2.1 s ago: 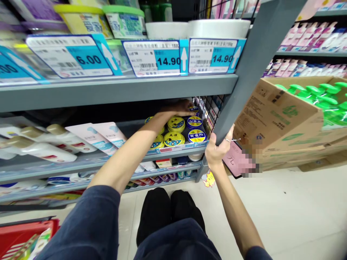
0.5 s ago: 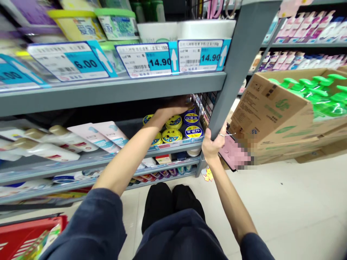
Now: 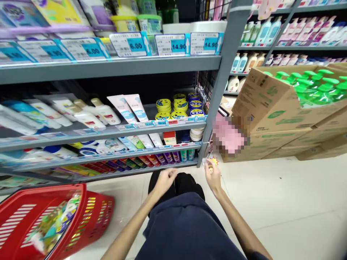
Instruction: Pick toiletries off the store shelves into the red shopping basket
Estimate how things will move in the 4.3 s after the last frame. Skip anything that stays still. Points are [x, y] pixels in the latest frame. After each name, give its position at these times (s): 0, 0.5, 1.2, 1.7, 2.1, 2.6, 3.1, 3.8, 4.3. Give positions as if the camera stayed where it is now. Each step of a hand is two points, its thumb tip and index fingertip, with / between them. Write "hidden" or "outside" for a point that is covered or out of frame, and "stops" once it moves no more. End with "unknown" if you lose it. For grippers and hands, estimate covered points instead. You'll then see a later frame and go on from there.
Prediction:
red shopping basket: [51, 220] [51, 220] [51, 220] [26, 240] [37, 239] [61, 245] [79, 243] stops
round blue and yellow cream tin: hidden hidden hidden hidden hidden hidden [114, 233] [118, 224] hidden
left hand: [177, 168]/[179, 170] [181, 119]/[181, 118] [194, 118]/[194, 114] [91, 214]/[73, 216] [100, 226]/[87, 235] [117, 235]/[117, 236] [123, 231]/[118, 232] [121, 229]/[121, 221] unknown
right hand: [207, 163]/[205, 159] [201, 117]/[200, 113] [201, 116]/[200, 114] [194, 198]/[192, 191] [194, 200]/[191, 196] [190, 198]/[189, 195] [191, 200]/[192, 195] [193, 194]/[191, 192] [175, 175]/[171, 173]

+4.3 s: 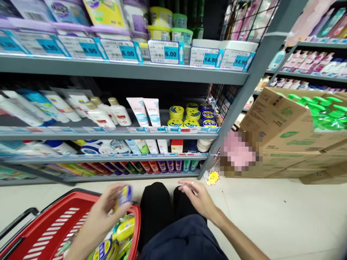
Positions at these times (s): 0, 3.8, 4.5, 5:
right hand: [184, 188]/[178, 184] [220, 127]/[216, 121] [222, 126]/[218, 123] [191, 195]/[193, 199]

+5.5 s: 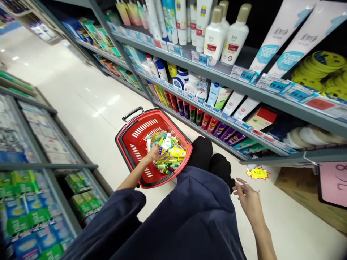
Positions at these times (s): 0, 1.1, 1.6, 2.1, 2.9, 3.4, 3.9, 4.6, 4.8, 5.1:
round blue and yellow cream tin: [162, 151] outside outside outside outside outside outside stops
left hand: [164, 156]/[163, 147] outside outside outside outside outside outside outside outside [211, 122]/[213, 122]
right hand: [235, 182]/[234, 180] outside unknown

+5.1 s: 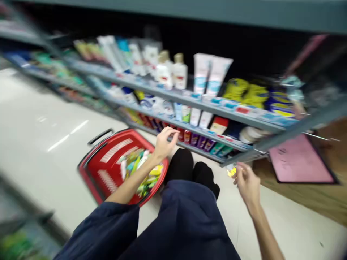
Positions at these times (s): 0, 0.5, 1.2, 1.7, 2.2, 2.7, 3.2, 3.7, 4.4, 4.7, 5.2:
round yellow cream tin: hidden [137, 175] [190, 135] [250, 122] [263, 91] [251, 101] [253, 102] [252, 102] [254, 102] stops
left hand: [175, 133]/[178, 133] [145, 180]/[142, 171] [192, 146]/[185, 124] [243, 136]/[255, 107] [262, 103]/[264, 82] [252, 108]/[251, 98] [246, 96]/[242, 96] [250, 101]/[244, 105] [254, 92]/[250, 98] [245, 101]/[242, 104] [246, 106]/[241, 109]
right hand: [236, 167]/[235, 164] [202, 189]/[203, 185] [200, 144]/[200, 136] [275, 124]/[274, 119] [278, 91]/[279, 86] [267, 102]/[259, 100] unknown

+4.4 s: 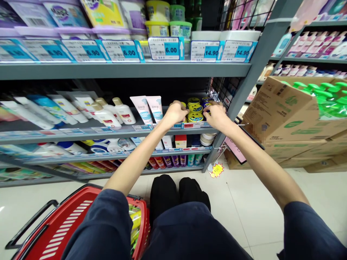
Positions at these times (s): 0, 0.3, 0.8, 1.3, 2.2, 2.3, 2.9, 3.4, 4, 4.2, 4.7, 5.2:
round yellow cream tin: hidden hidden hidden hidden hidden hidden [104, 250] [135, 200] [184, 120] [181, 115] [179, 118] [178, 119]
left hand: [189, 112]/[188, 117] [185, 121]/[185, 122] [188, 123]/[187, 126] [195, 123]/[195, 123] [197, 123]/[197, 123] [197, 124]/[196, 123] [120, 240]/[111, 243] unknown
right hand: [203, 113]/[202, 112] [209, 119]/[205, 118] [201, 122]/[200, 122] [212, 120]/[209, 119] [209, 121]/[207, 120] [210, 122]/[208, 119] [195, 211]/[194, 210] [192, 206]/[191, 204] [186, 121]/[192, 116] [186, 113]/[186, 111] [185, 116]/[182, 118] [184, 116]/[184, 116]

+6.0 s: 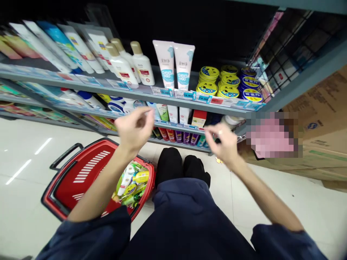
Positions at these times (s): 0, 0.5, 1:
round yellow cream tin: [130, 189] [122, 197] [100, 191]
left hand: [153, 111]/[154, 111] [130, 185]/[125, 192] [112, 186]/[104, 193]
right hand: [204, 133]/[202, 131] [193, 185]/[198, 178] [193, 184]/[196, 179]

